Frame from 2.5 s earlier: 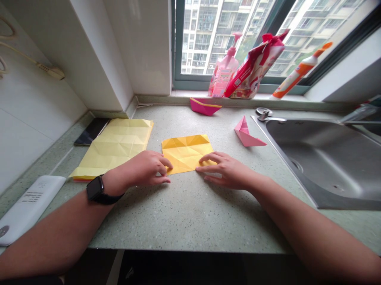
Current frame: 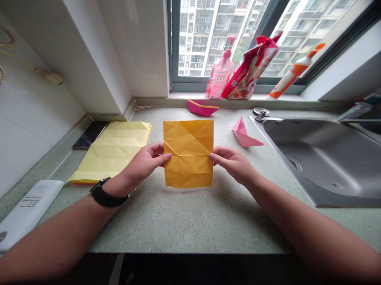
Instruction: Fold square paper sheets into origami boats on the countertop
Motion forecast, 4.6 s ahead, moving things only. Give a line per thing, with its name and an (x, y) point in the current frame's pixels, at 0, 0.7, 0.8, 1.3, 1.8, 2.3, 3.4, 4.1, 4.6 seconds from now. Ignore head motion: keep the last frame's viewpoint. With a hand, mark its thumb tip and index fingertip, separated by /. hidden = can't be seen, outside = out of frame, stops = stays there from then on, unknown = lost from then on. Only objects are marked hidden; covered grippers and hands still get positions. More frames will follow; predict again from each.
golden yellow origami paper: (189, 154) (188, 165) (189, 159) (188, 160) (183, 164) (184, 158) (187, 157) (182, 156) (181, 160)
left hand: (176, 157)/(175, 154) (169, 168)/(174, 168) (169, 165)/(174, 166) (174, 155)/(172, 156) (167, 159)/(165, 145) (177, 176)/(177, 177) (173, 161)/(171, 155) (171, 158)/(169, 136) (186, 190)/(195, 176)
right hand: (207, 156)/(208, 161) (207, 168)/(197, 167) (208, 166)/(198, 165) (210, 151)/(208, 145) (202, 165)/(194, 165) (208, 167)/(194, 165) (204, 165)/(200, 153) (201, 164)/(194, 162) (198, 170)/(193, 168)

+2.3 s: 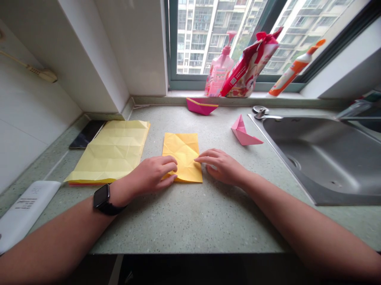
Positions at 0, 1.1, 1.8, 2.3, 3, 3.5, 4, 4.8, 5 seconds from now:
left hand: (176, 176)/(176, 177) (172, 160)/(170, 155) (170, 158)/(168, 135) (185, 189)/(194, 176) (189, 193)/(197, 175) (190, 190)/(194, 176) (186, 181)/(187, 174) (171, 171)/(165, 175) (165, 164)/(157, 170)
right hand: (208, 166)/(193, 164) (203, 164)/(199, 152) (201, 163)/(193, 161) (197, 169)/(192, 167) (198, 170)/(192, 164) (198, 171)/(193, 163) (200, 167)/(195, 160) stops

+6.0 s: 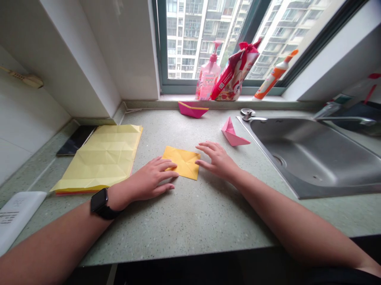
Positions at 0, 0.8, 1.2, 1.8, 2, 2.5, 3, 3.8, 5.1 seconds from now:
golden yellow origami paper: (182, 162) (180, 160) (176, 155) (174, 156) (174, 156) (176, 156) (182, 160) (178, 159) (178, 159)
left hand: (173, 185)/(178, 178) (168, 171)/(182, 164) (156, 165)/(164, 169) (170, 176)/(172, 168) (170, 174)/(168, 170) (172, 173)/(172, 176) (177, 185)/(184, 179) (178, 189)/(185, 177) (175, 193)/(185, 182)
right hand: (195, 163)/(193, 151) (194, 187)/(183, 162) (195, 170)/(190, 166) (194, 179)/(184, 168) (194, 177)/(185, 171) (193, 173)/(187, 167) (199, 160)/(197, 157) (192, 173)/(185, 171) (192, 180)/(185, 180)

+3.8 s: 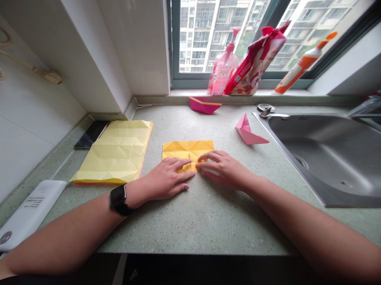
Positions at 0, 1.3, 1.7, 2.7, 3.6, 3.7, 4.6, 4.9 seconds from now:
golden yellow origami paper: (189, 156) (188, 156) (188, 156) (187, 157) (188, 155) (188, 156) (191, 157) (190, 165)
left hand: (188, 186)/(195, 175) (185, 190)/(195, 180) (185, 190)/(195, 181) (185, 190)/(195, 181) (186, 191)/(196, 181) (187, 191)/(196, 181) (173, 164)/(179, 162) (177, 165)/(181, 156)
right hand: (203, 172)/(195, 169) (203, 179)/(195, 178) (204, 180)/(196, 178) (213, 156)/(209, 159) (215, 152)/(209, 149) (211, 159)/(202, 154) (207, 173)/(200, 171) (204, 184)/(194, 181)

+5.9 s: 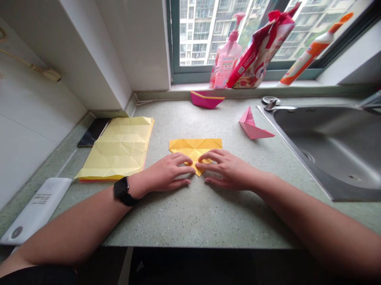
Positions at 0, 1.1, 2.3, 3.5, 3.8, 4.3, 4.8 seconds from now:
golden yellow origami paper: (196, 154) (195, 154) (196, 153) (195, 153) (195, 153) (196, 161) (200, 162)
left hand: (191, 182)/(196, 175) (187, 171)/(189, 171) (169, 152)/(168, 154) (190, 194)/(198, 178) (191, 190)/(197, 174) (191, 181)/(186, 178) (182, 165)/(190, 166)
right hand: (205, 179)/(195, 170) (206, 181)/(197, 176) (206, 181)/(197, 176) (205, 180)/(197, 176) (206, 179)/(197, 172) (210, 162)/(205, 162) (209, 166)/(202, 161)

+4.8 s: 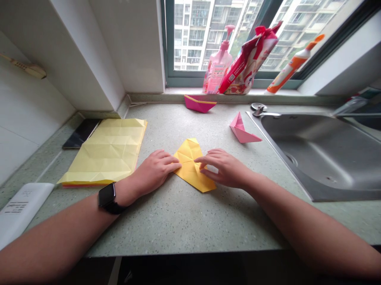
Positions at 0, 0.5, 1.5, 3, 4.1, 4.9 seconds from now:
golden yellow origami paper: (192, 165) (185, 174) (188, 170) (188, 170) (189, 167) (192, 168)
left hand: (174, 168)/(182, 169) (178, 172)/(182, 169) (172, 181)/(180, 179) (177, 169)/(184, 166) (182, 182)/(188, 175) (181, 182)/(188, 176)
right hand: (201, 169)/(195, 165) (197, 179)/(188, 173) (203, 178)/(193, 178) (202, 164)/(194, 162) (199, 176)/(192, 174) (212, 168)/(210, 173)

